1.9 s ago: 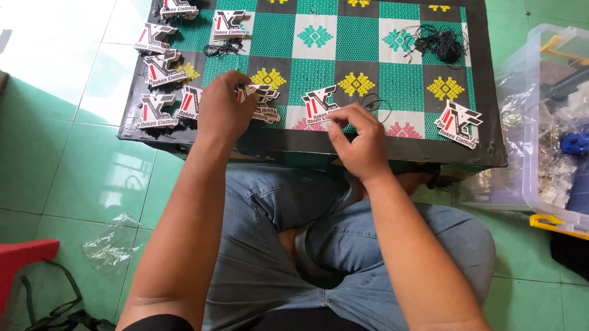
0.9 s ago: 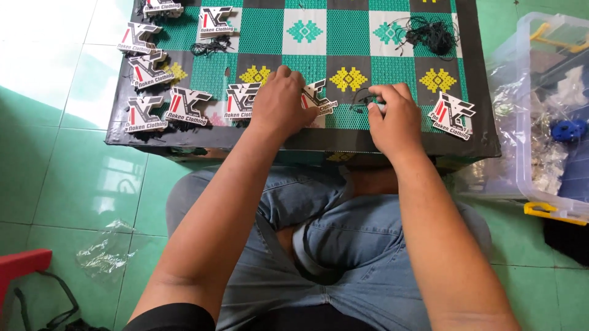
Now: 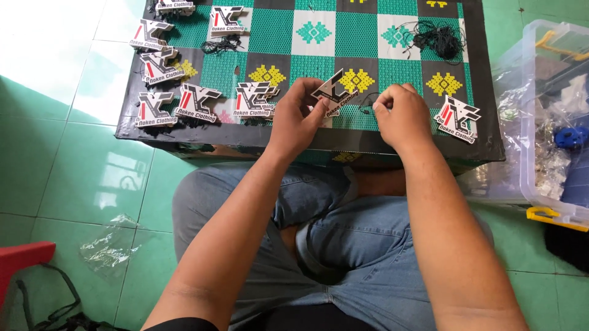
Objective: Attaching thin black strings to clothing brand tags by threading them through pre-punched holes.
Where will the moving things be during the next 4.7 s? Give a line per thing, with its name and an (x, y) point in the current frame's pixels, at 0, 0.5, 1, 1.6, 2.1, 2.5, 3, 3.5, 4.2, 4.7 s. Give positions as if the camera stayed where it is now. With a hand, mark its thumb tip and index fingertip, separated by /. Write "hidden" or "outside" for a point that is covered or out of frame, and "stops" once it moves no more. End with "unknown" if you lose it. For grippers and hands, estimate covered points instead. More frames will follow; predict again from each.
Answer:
white Noken Clothing logo tag: (333, 92) (331, 96) (333, 95) (335, 100) (335, 106) (333, 104) (335, 98) (321, 92) (322, 90) (329, 93)
thin black string: (369, 101) (372, 96) (342, 107) (342, 107) (344, 108) (342, 107) (348, 104) (334, 101) stops
left hand: (325, 102)/(323, 88) (326, 102)/(325, 92) (325, 101)/(326, 93) (333, 108)/(336, 100) (334, 110)/(342, 102) (330, 107)/(338, 102) (328, 103)/(330, 99) (312, 95)/(313, 88) (318, 98)/(314, 89) (326, 105)/(321, 98)
right hand: (379, 106)/(379, 106) (383, 85)/(388, 82) (342, 103)/(349, 99) (345, 105)/(352, 98) (344, 105)/(345, 95) (344, 104)/(345, 100) (366, 98)/(360, 99) (344, 107)/(340, 110) (332, 112)/(330, 109) (325, 108)/(334, 110)

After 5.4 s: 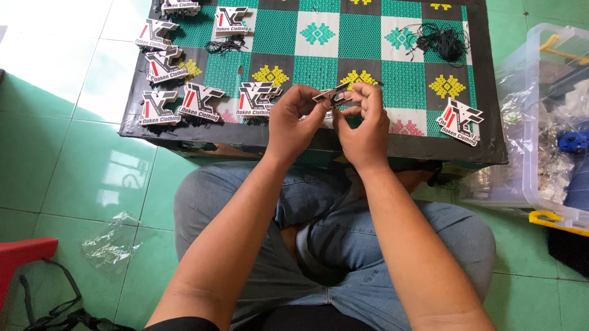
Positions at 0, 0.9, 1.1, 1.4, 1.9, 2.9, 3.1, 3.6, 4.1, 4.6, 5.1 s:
white Noken Clothing logo tag: (331, 94) (323, 87) (323, 87) (319, 85) (319, 85) (325, 87) (325, 86) (326, 88) (325, 89) (323, 104) (325, 102)
thin black string: (335, 103) (338, 98) (338, 98) (338, 99) (339, 99) (336, 104) (332, 105) (329, 108) (335, 104) (351, 100) (338, 108)
left hand: (326, 105)/(320, 98) (315, 96)/(311, 92) (314, 96)/(309, 92) (311, 93)/(308, 89) (312, 92)/(310, 89) (318, 97)/(316, 92) (317, 95)/(315, 90) (322, 99)/(319, 92) (319, 97)/(318, 89) (328, 105)/(329, 97) (322, 99)/(321, 91)
right hand: (336, 111)/(355, 87) (339, 107)/(336, 98) (342, 106)/(339, 102) (348, 103)/(343, 104) (349, 105)/(348, 99) (342, 107)/(340, 111) (332, 112)/(330, 113) (321, 116)/(324, 119) (340, 110)/(337, 113) (371, 96)/(368, 96) (340, 106)/(341, 102)

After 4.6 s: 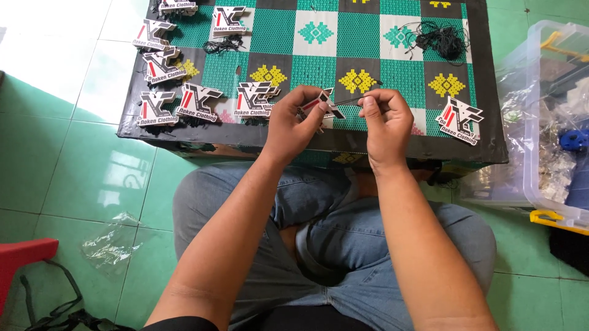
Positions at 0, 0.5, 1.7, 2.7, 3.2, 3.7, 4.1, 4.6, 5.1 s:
white Noken Clothing logo tag: (320, 104) (323, 102) (250, 87) (255, 93) (259, 95) (261, 98) (261, 99) (261, 100) (259, 104)
thin black string: (349, 100) (336, 108) hidden hidden hidden hidden hidden hidden hidden
left hand: (325, 105)/(327, 97) (320, 99)/(318, 91) (251, 84)/(246, 79) (268, 103)/(253, 64) (264, 127)/(261, 77) (263, 128)/(265, 84) (260, 126)/(266, 88) (261, 125)/(266, 87) (244, 134)/(252, 84)
right hand: (369, 96)/(366, 96) (338, 106)/(339, 102) (323, 120)/(324, 122) (325, 119)/(325, 123) (325, 120)/(325, 124) (324, 121)/(324, 125) (324, 121)/(324, 124) (322, 123)/(323, 123) (290, 126)/(288, 98)

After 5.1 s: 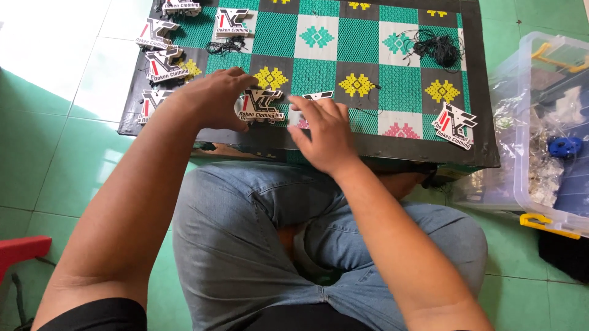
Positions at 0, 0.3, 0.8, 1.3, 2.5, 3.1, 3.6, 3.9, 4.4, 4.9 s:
white Noken Clothing logo tag: (318, 105) (318, 105) (318, 105) (318, 105) (318, 105) (318, 105) (323, 109) (335, 107) (340, 99) (337, 97)
left hand: (245, 134)/(253, 85) (249, 130)/(256, 89) (252, 126)/(258, 93) (247, 128)/(253, 92) (257, 124)/(257, 91) (296, 124)/(288, 85) (322, 126)/(308, 94) (328, 117)/(331, 91) (329, 106)/(328, 80) (329, 105)/(328, 80)
right hand: (291, 127)/(289, 99) (268, 127)/(271, 87) (266, 129)/(263, 93) (270, 126)/(263, 97) (270, 126)/(262, 102) (356, 114)/(359, 98) (366, 114)/(370, 117) (368, 114)/(372, 111) (371, 110)/(373, 115) (380, 118)/(379, 113)

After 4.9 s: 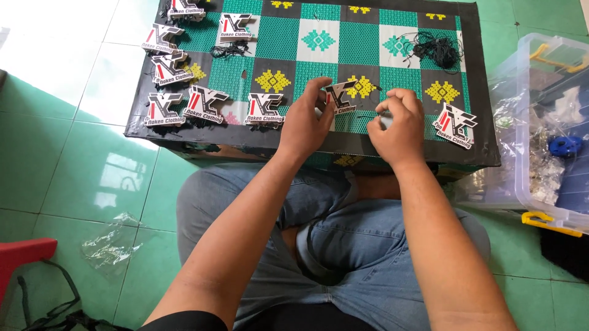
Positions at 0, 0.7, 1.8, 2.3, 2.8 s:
thin black string: (370, 117) (370, 110) (367, 100) (347, 101) (345, 103)
left hand: (330, 107)/(329, 82) (331, 108)/(330, 82) (331, 107)/(331, 83) (333, 106)/(339, 88) (334, 109)/(344, 97)
right hand: (380, 119)/(380, 114) (370, 115)/(376, 110) (369, 99)/(370, 103) (351, 97)/(354, 99) (348, 101)/(354, 96)

